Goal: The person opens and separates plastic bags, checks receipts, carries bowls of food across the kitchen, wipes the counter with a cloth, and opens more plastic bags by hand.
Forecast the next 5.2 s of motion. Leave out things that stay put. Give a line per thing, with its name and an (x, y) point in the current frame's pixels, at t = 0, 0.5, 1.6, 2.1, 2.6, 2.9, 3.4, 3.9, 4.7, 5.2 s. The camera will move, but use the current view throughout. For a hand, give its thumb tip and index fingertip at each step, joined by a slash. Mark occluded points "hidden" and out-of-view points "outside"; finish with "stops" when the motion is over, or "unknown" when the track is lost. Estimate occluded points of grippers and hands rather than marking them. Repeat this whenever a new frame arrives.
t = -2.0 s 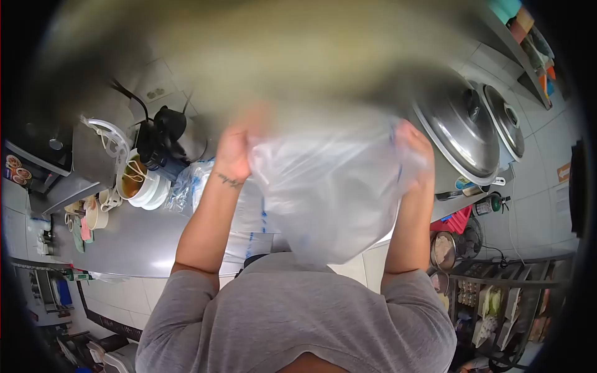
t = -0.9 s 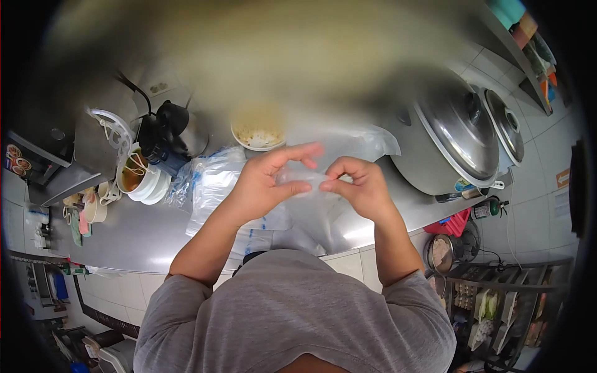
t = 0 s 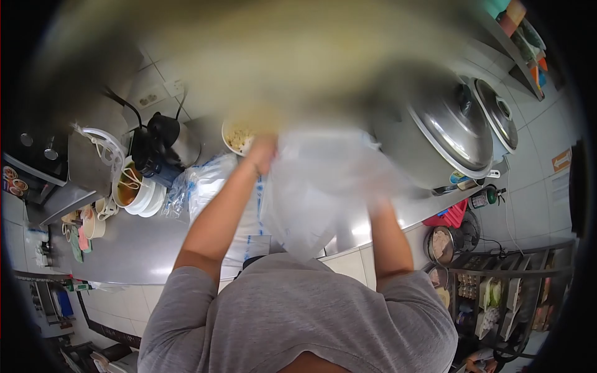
clear plastic bag: (319, 188) (302, 223) (314, 205) (321, 145) (303, 162) stops
left hand: (279, 139)/(284, 144) (317, 211)/(314, 198) (235, 132)/(233, 159) (283, 166)/(283, 167) (178, 306)/(173, 298) outside/(157, 370) outside/(129, 371) (68, 324)/(69, 321) unknown
right hand: (358, 155)/(351, 155) (314, 205)/(325, 183) (361, 150)/(354, 140) (341, 161)/(339, 158) (247, 247)/(246, 240) (128, 321)/(123, 315) (88, 323)/(86, 321) unknown

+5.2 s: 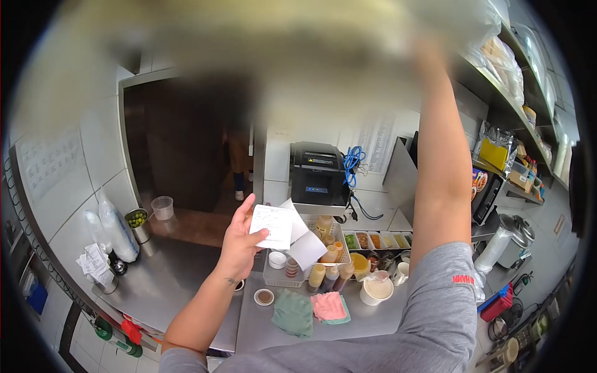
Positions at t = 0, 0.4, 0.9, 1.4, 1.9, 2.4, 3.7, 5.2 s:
white paper receipt: (304, 244) (322, 295) (336, 337) (233, 319) (167, 330) (157, 298) (209, 264) (82, 278)
white paper receipt: (271, 227) (303, 249) (319, 317) (215, 326) (159, 333) (145, 309) (190, 256) (75, 294)
left hand: (270, 232)/(255, 199) (305, 258)/(269, 226) (314, 316)/(304, 312) (214, 319)/(192, 306) (138, 316)/(152, 312) (130, 304)/(126, 296) (199, 261)/(203, 256) (65, 285)/(74, 284)
right hand: (405, 42)/(402, 38) (331, 211)/(337, 188) (337, 335)/(328, 329) (232, 319)/(229, 304) (166, 328)/(165, 322) (158, 296)/(155, 288) (267, 144)/(252, 140) (81, 273)/(80, 266)

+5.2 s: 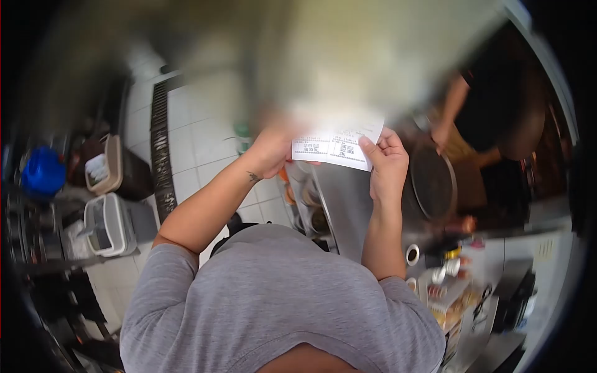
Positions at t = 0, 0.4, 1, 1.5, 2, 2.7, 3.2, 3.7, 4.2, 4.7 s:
white paper receipt: (354, 143) (200, 55) (124, 24) (72, 39) hidden hidden hidden hidden hidden hidden
white paper receipt: (312, 142) (176, 69) (112, 77) (67, 90) (49, 96) (53, 97) (54, 93) (54, 91) (56, 92) (59, 93)
white bowl of soup with saucer: hidden hidden hidden hidden (53, 93) (53, 93) (53, 93) (54, 92) (57, 87) (65, 81)
left hand: (307, 116)/(320, 125) (168, 54)/(182, 57) (107, 76)/(112, 77) (64, 90)/(68, 89) (45, 98)/(48, 98) (50, 98)/(52, 100) (51, 94)/(53, 97) (52, 92)/(53, 95) (53, 94)/(55, 96) (56, 94)/(58, 96)
right hand: (363, 138)/(368, 127) (205, 47)/(209, 41) (126, 20)/(126, 18) (75, 35)/(75, 33) unknown

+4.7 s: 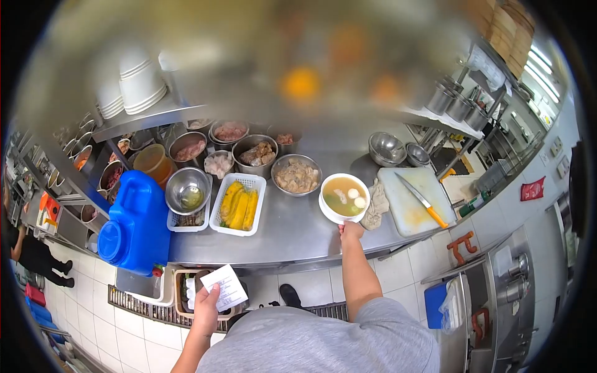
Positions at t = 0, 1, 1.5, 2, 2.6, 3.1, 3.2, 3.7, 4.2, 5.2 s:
white paper receipt: (224, 288) (204, 315) (207, 299) (218, 289) (220, 292) (221, 294) (222, 293) (226, 293) (222, 283) (227, 277)
white bowl of soup with saucer: (344, 198) (336, 224) stops
left hand: (217, 284)/(224, 280) (195, 314)/(203, 306) (194, 298)/(203, 289) (206, 288)/(213, 280) (210, 290)/(217, 283) (211, 291)/(217, 282) (212, 291)/(217, 282) (214, 291)/(221, 283) (211, 281)/(218, 275) (217, 272)/(224, 268)
right hand: (345, 220)/(345, 220) (328, 254)/(326, 255) (376, 8)/(367, 12) (371, 4)/(364, 3) outside (428, 26)/(424, 4) (421, 33)/(418, 10) (403, 26)/outside (389, 9)/outside (410, 17)/(416, 4)

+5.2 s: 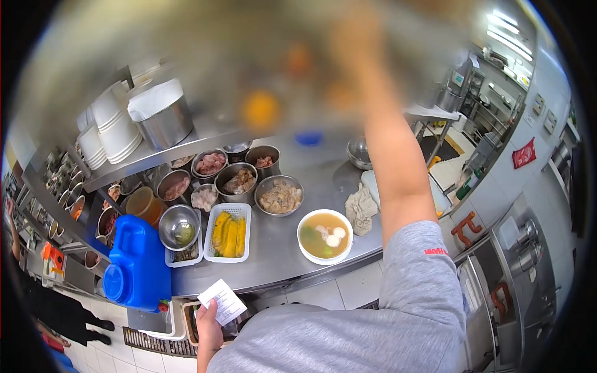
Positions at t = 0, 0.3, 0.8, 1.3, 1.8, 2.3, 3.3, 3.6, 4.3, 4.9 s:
white paper receipt: (222, 302) (222, 300) (251, 270) (268, 257) (285, 261) (341, 234) (325, 264) (320, 275) (303, 308) outside
white bowl of soup with saucer: (325, 236) (325, 236) (325, 236) (325, 236) (325, 236) (325, 236) (325, 234) (323, 234) (294, 267) outside
left hand: (212, 299)/(218, 294) (210, 298)/(217, 293) (242, 265)/(248, 261) (259, 252)/(264, 249) (276, 258)/(279, 255) (337, 230)/(331, 229) (308, 251)/(316, 248) (308, 251)/(313, 250) (277, 300)/(284, 290) outside
right hand: (344, 18)/(348, 2) (423, 37)/(429, 39) (432, 54)/(436, 52) (430, 56)/(433, 52) (444, 52)/(448, 58) (451, 84)/(458, 82) (328, 202)/(325, 215) (324, 204)/(322, 216) (287, 225)/(286, 239) (181, 369)/(188, 371)

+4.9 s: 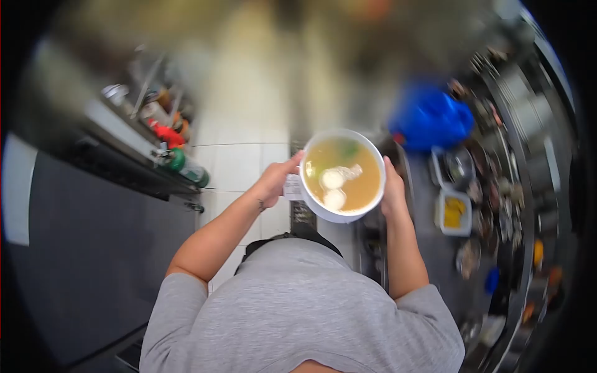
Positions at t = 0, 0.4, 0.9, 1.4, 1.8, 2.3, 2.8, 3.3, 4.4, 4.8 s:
white paper receipt: (293, 187) (207, 105) (156, 71) (141, 64) (140, 67) (131, 39) outside outside hidden hidden
white bowl of soup with saucer: (342, 174) (241, 82) (173, 51) (147, 49) (141, 53) (143, 50) (143, 50) (143, 50) (140, 53) (140, 55)
left hand: (300, 152)/(308, 174) (203, 81)/(218, 93) (150, 57)/(160, 61) (133, 58)/(140, 59) (132, 65)/(138, 66) (131, 43)/(122, 41) (149, 28)/(147, 28) (173, 38)/(173, 39) (146, 62)/(140, 66) (146, 64)/(140, 67)
right hand: (387, 159)/(373, 161) (271, 59)/(268, 70) (189, 31)/(191, 39) (154, 35)/(157, 40) (145, 41)/(149, 45) (133, 31)/(133, 35) outside outside (162, 37)/(162, 36) (144, 52)/(142, 52)

